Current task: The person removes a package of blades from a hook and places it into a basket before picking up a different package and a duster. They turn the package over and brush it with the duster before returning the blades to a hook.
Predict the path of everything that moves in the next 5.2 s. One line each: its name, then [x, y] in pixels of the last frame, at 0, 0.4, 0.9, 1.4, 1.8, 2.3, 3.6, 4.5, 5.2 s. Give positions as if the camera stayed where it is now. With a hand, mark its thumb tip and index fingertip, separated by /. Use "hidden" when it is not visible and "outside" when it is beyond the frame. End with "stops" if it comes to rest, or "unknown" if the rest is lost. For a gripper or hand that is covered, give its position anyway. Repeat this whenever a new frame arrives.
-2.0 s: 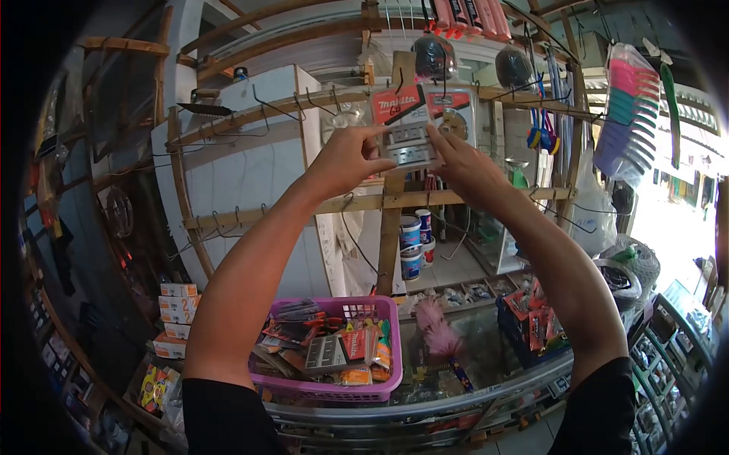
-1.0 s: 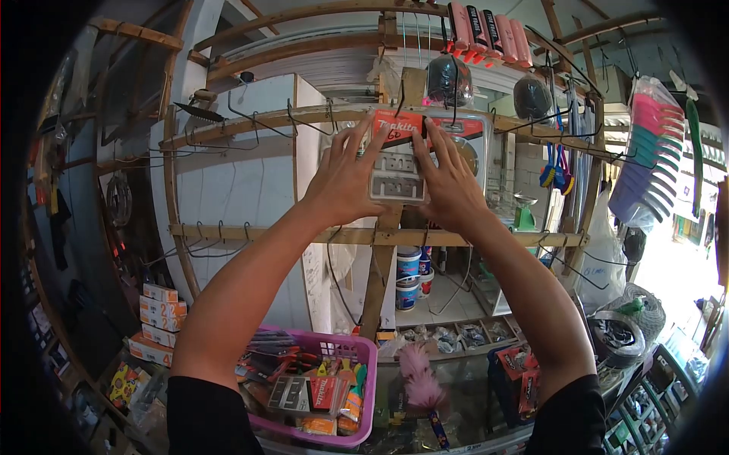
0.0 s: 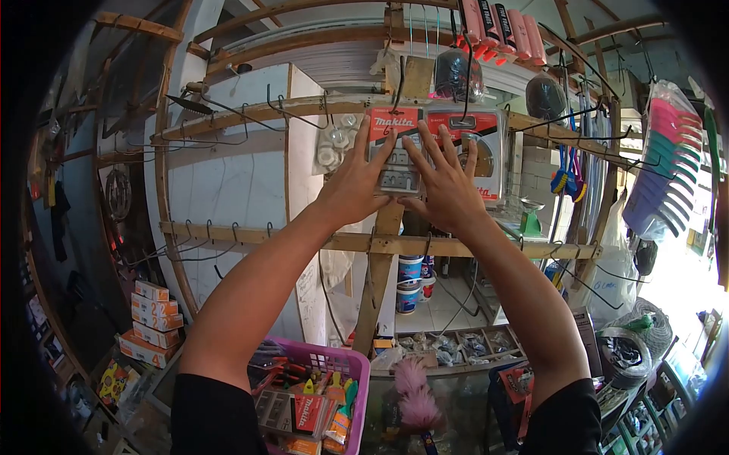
red Makita planer blade package: [290, 413] [290, 413] [290, 413] [290, 413] [290, 413] [294, 414] outside [385, 445] [409, 434]
pink feather duster: [417, 406] [417, 406] [417, 406] [417, 406] [417, 406] [417, 406] [417, 406] [419, 403] [433, 417]
left hand: [389, 199]/[396, 130] [391, 196]/[395, 128] [368, 227]/[374, 158] [306, 348]/[320, 276] [283, 431]/[285, 384] [292, 440]/[291, 392] outside/[365, 446] outside/[374, 450] [402, 451]/[401, 437]
right hand: [402, 198]/[407, 140] [406, 195]/[406, 144] [414, 209]/[412, 149] [344, 342]/[330, 268] [302, 453]/[293, 407] [303, 440]/[320, 394] outside [420, 441]/[431, 427] outside/[461, 451]

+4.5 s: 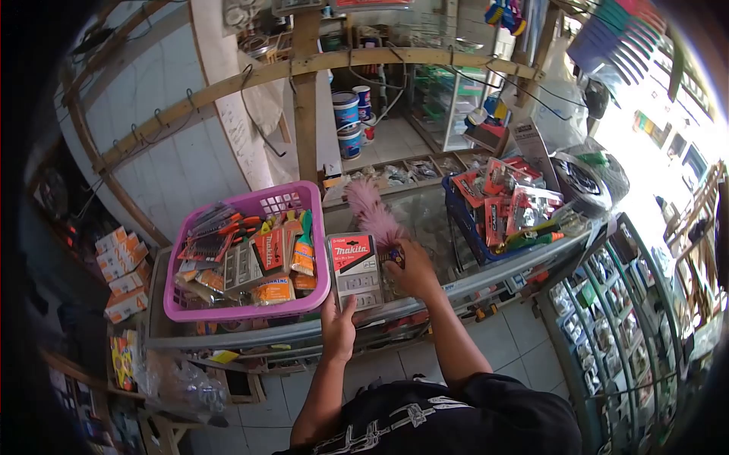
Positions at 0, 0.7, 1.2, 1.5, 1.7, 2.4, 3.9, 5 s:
red Makita planer blade package: [355, 271] [376, 252] [394, 231] [363, 238] [334, 253] [219, 326] [225, 312] [266, 288]
pink feather duster: [378, 222] [394, 229] [394, 242] [359, 282] [336, 292] [241, 356] [274, 264] [305, 231]
left hand: [352, 294]/[347, 279] [373, 272]/[369, 258] [379, 260]/[382, 242] [362, 286]/[360, 265] [340, 300]/[336, 278] [238, 374]/[230, 344] [232, 345]/[229, 321] [255, 323]/[257, 300]
right hand: [390, 262]/[397, 244] [439, 278]/[433, 264] [461, 288]/[455, 276] [440, 300]/[431, 292] [422, 311]/[413, 302] [326, 361]/[319, 353] [341, 323]/[339, 320] [364, 302]/[362, 291]

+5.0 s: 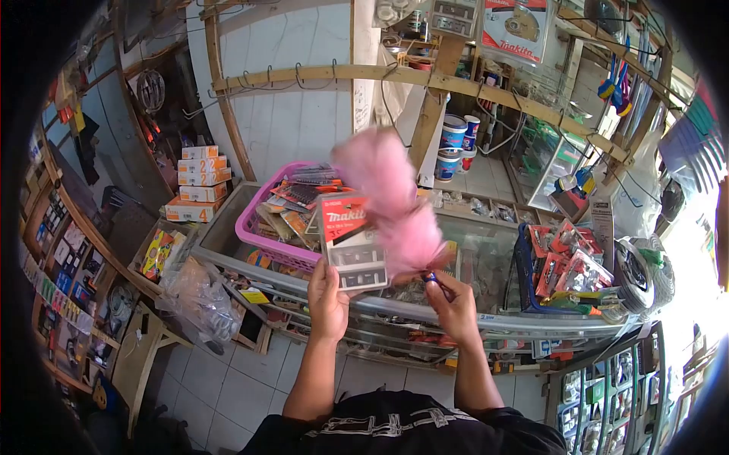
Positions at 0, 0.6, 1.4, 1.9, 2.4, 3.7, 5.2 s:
red Makita planer blade package: [353, 242] [379, 237] [454, 269] [469, 236] [472, 243] [488, 278] [489, 245]
pink feather duster: [396, 216] [398, 226] [484, 212] [455, 269] [467, 255] [554, 253] [461, 245]
left hand: [331, 264]/[340, 248] [378, 249]/[381, 224] [447, 283]/[445, 267] [457, 270]/[451, 253] [443, 259]/[448, 248] [473, 325]/[477, 279] [448, 238]/[488, 236]
right hand: [424, 290]/[424, 282] [421, 304]/[420, 301] [487, 282]/[481, 280] [496, 327]/[503, 312] [495, 322]/[499, 310] [502, 292]/[500, 293] [478, 311]/[476, 309]

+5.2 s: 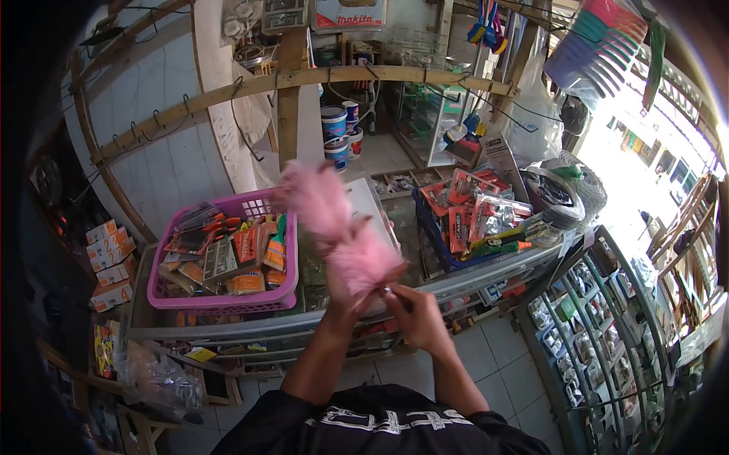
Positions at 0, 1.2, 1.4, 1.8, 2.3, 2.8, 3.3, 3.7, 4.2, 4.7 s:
red Makita planer blade package: [371, 227] [343, 264] [337, 251] [275, 228] [303, 238] [304, 241] [274, 241] [316, 257] [315, 253] [335, 258]
pink feather duster: [345, 237] [344, 233] [357, 204] [331, 221] [342, 222] [343, 221] [360, 255] [341, 228] [342, 231] [357, 232]
left hand: [325, 237]/[368, 219] [304, 251]/[339, 241] [299, 252]/[336, 241] [240, 245]/[271, 211] [270, 250]/[301, 226] [269, 256]/[300, 225] [239, 262]/[268, 227] [283, 267]/[311, 240] [288, 266]/[307, 237] [305, 268]/[326, 246]
right hand: [388, 296]/[388, 293] [408, 269]/[407, 257] [407, 256]/[408, 243] [384, 282]/[382, 271] [383, 291]/[383, 284] [393, 283]/[391, 269] [413, 303]/[414, 288] [385, 296]/[388, 284] [374, 298]/[377, 287] [387, 299]/[389, 287]

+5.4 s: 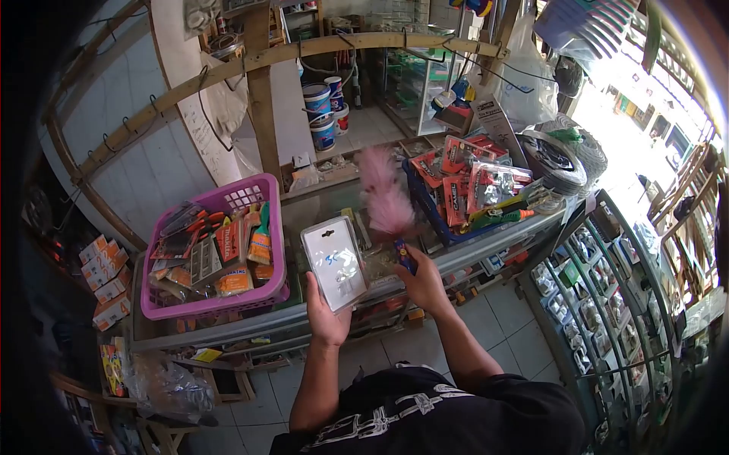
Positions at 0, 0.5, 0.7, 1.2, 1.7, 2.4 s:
red Makita planer blade package: [335, 263] [332, 271] [335, 268] [353, 233] [358, 137] outside
pink feather duster: [388, 205] [353, 208] [349, 211] [329, 173] stops
left hand: [304, 273]/[334, 253] [307, 282]/[333, 264] [310, 278]/[333, 260] [328, 243]/[348, 220] [395, 205]/[326, 129] [264, 62]/outside
right hand: [398, 265]/[402, 250] [379, 251]/[385, 230] [377, 255]/[383, 233] [375, 293]/[356, 226] [398, 231]/[367, 165] [320, 48]/outside

